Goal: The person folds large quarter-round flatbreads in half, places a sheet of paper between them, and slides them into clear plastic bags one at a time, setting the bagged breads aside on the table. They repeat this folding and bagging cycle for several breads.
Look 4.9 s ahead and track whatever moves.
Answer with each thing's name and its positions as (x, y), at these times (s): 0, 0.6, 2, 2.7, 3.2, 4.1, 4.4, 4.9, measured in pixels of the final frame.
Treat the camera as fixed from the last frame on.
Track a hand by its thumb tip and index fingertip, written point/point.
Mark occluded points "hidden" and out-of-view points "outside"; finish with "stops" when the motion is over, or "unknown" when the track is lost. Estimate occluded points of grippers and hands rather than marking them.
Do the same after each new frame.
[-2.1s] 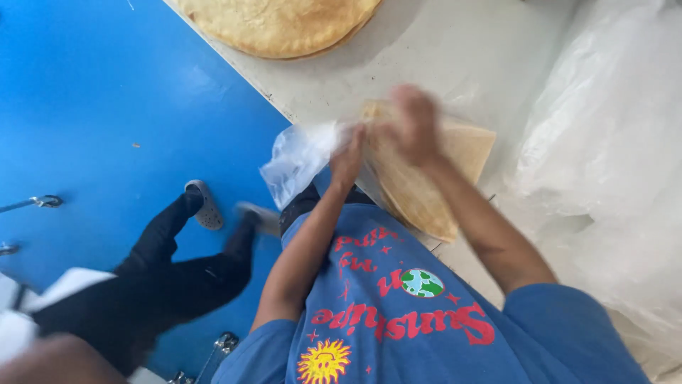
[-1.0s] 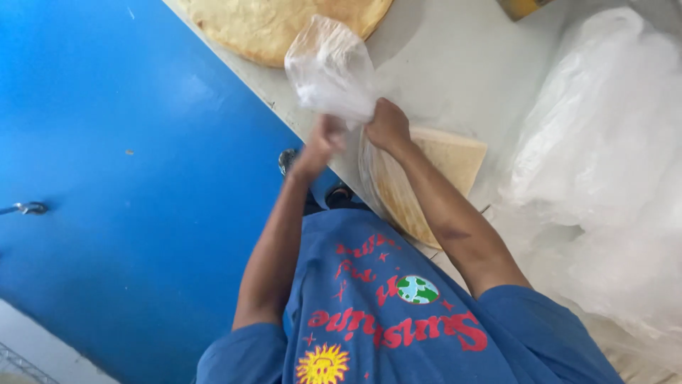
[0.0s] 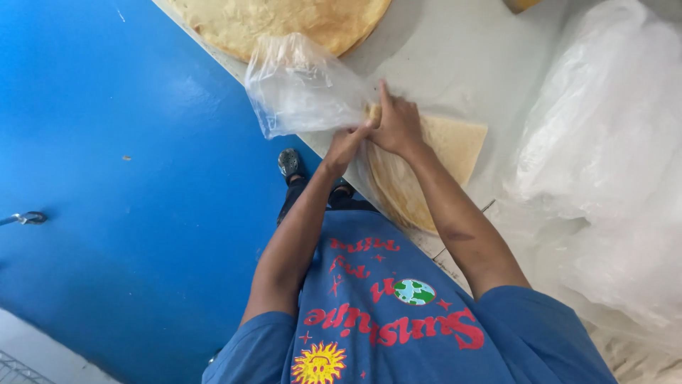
clear plastic bag of folded flatbreads: (424, 165) (418, 168) (414, 183) (428, 171) (414, 181) (415, 167) (412, 157) (408, 148)
left hand: (367, 121)/(372, 120) (375, 154)/(370, 125) (381, 134)/(377, 122) (371, 118)/(374, 126) (361, 137)/(361, 130) (362, 106)/(358, 94) (361, 95)/(357, 80) (373, 89)/(375, 83)
right hand: (358, 127)/(383, 76) (355, 116)/(360, 122) (396, 64)/(392, 61) (374, 150)/(376, 143) (373, 138)/(375, 119) (366, 106)/(376, 95) (363, 97)/(370, 91) (388, 81)/(391, 92)

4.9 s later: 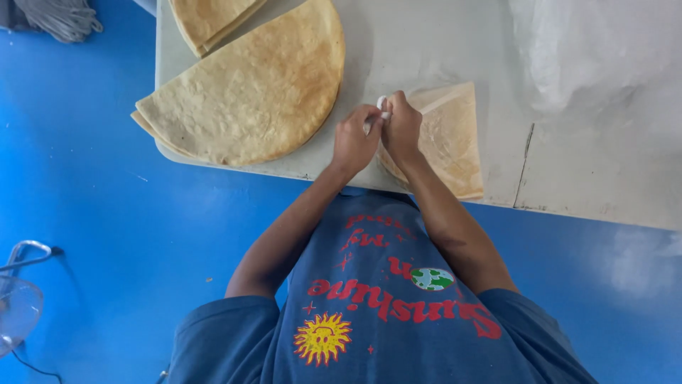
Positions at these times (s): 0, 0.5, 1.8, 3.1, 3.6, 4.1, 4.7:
clear plastic bag of folded flatbreads: (437, 141) (407, 130) (473, 124) outside outside outside outside
left hand: (379, 117)/(377, 111) (370, 101)/(375, 97) (420, 108)/(424, 108) (578, 177)/(567, 158) (634, 245)/(628, 219) outside (658, 229)/(650, 201)
right hand: (384, 101)/(392, 107) (380, 116)/(382, 111) (383, 154)/(386, 144) (620, 249)/(620, 239) outside outside outside

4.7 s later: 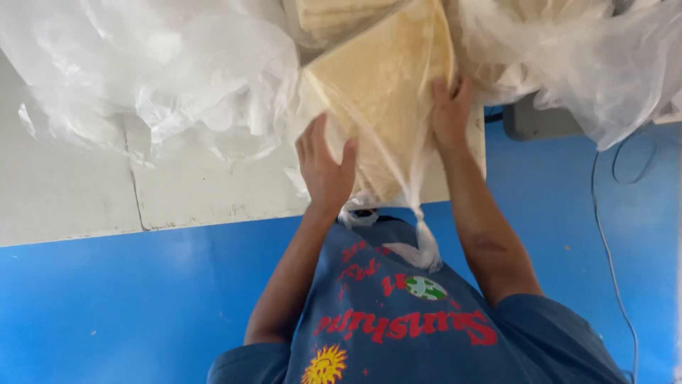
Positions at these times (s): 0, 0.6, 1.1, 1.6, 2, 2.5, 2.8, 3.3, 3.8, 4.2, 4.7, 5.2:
clear plastic bag of folded flatbreads: (386, 101) (402, 93) (482, 137) (482, 137) hidden hidden hidden hidden hidden hidden hidden hidden
quarter-folded flatbread: outside outside outside outside outside outside outside outside (184, 82) (215, 88) stops
translucent white paper sheet: hidden hidden hidden hidden hidden hidden hidden outside outside (170, 38) (169, 36) (167, 57)
left hand: (355, 141)/(327, 113) (365, 73)/(334, 38) (403, 158)/(392, 133) (294, 160)/(282, 157) (226, 136)/(214, 128) outside outside outside (181, 111)/(166, 90) outside outside outside
right hand: (434, 83)/(449, 72) (407, 100)/(432, 69) (461, 51)/(491, 17) unknown

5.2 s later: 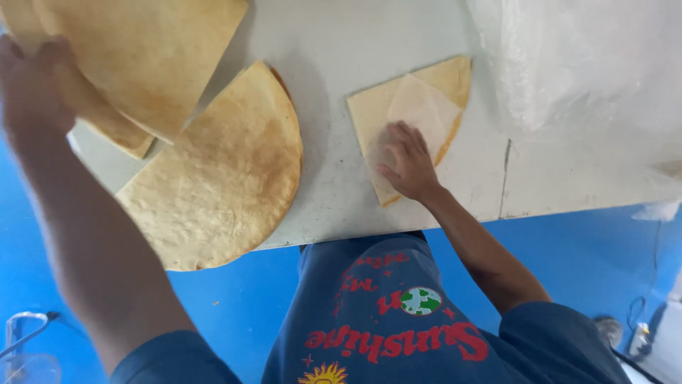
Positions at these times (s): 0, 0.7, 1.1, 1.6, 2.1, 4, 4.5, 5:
quarter-folded flatbread: (144, 53) (142, 68) (409, 153) (424, 132) (409, 128) stops
quarter-folded flatbread with ridged tip: (126, 137) (126, 137) (126, 137) (126, 137) (126, 137) (117, 49) hidden hidden
translucent white paper sheet: (418, 119) (412, 121) (424, 146) hidden hidden hidden hidden hidden
translucent white paper sheet: hidden hidden hidden hidden hidden (410, 111) (411, 115) (440, 140)
left hand: (69, 51)/(45, 25) (84, 49)/(43, 36) (404, 157)/(403, 152) (388, 164)/(362, 145) (282, 113)/(253, 94) outside unknown
right hand: (384, 163)/(394, 146) (374, 142)/(396, 99) (439, 152)/(451, 106) (458, 140)/(470, 118) outside (374, 135)/(392, 97) (381, 145)/(396, 107) (442, 144)/(444, 101)

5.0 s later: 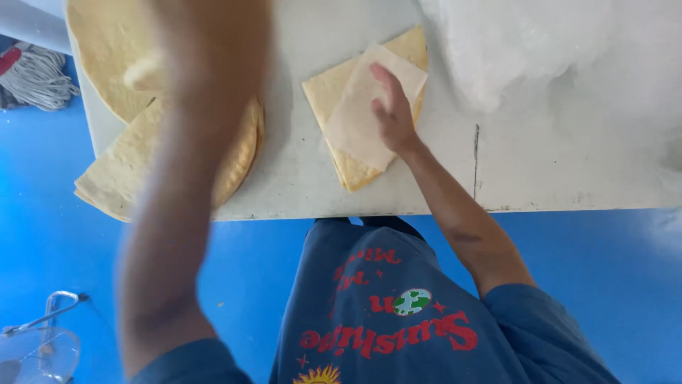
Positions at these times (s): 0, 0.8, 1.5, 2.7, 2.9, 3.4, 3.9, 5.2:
quarter-folded flatbread with ridged tip: hidden (372, 103) (369, 106) (372, 122) stops
quarter-folded flatbread: (115, 48) (115, 48) (115, 48) (109, 25) (115, 19) (132, 15) (111, 4) (292, 64)
translucent white paper sheet: hidden hidden hidden hidden hidden hidden outside (382, 135)
right hand: (371, 107)/(376, 71) (408, 115)/(415, 94) (417, 118)/(426, 101) unknown

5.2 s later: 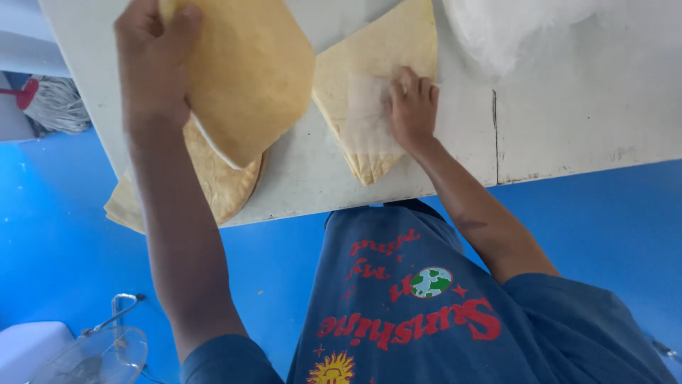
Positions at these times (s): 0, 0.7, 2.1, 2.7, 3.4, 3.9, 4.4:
quarter-folded flatbread: (243, 75) (244, 67) (387, 89) (378, 91) (372, 87) stops
translucent white paper sheet: (378, 112) (381, 56) (358, 26) hidden hidden hidden hidden
left hand: (187, 8)/outside (215, 25)/outside (337, 52)/(332, 29) (331, 51)/(327, 50) (366, 72)/(352, 32) (373, 84)/(368, 39) (371, 82)/(360, 33)
right hand: (389, 102)/(390, 88) (356, 96)/(361, 56) (428, 93)/(449, 68) (415, 95)/(441, 72) (381, 85)/(402, 50) (371, 111)/(396, 79) (394, 106)/(432, 79)

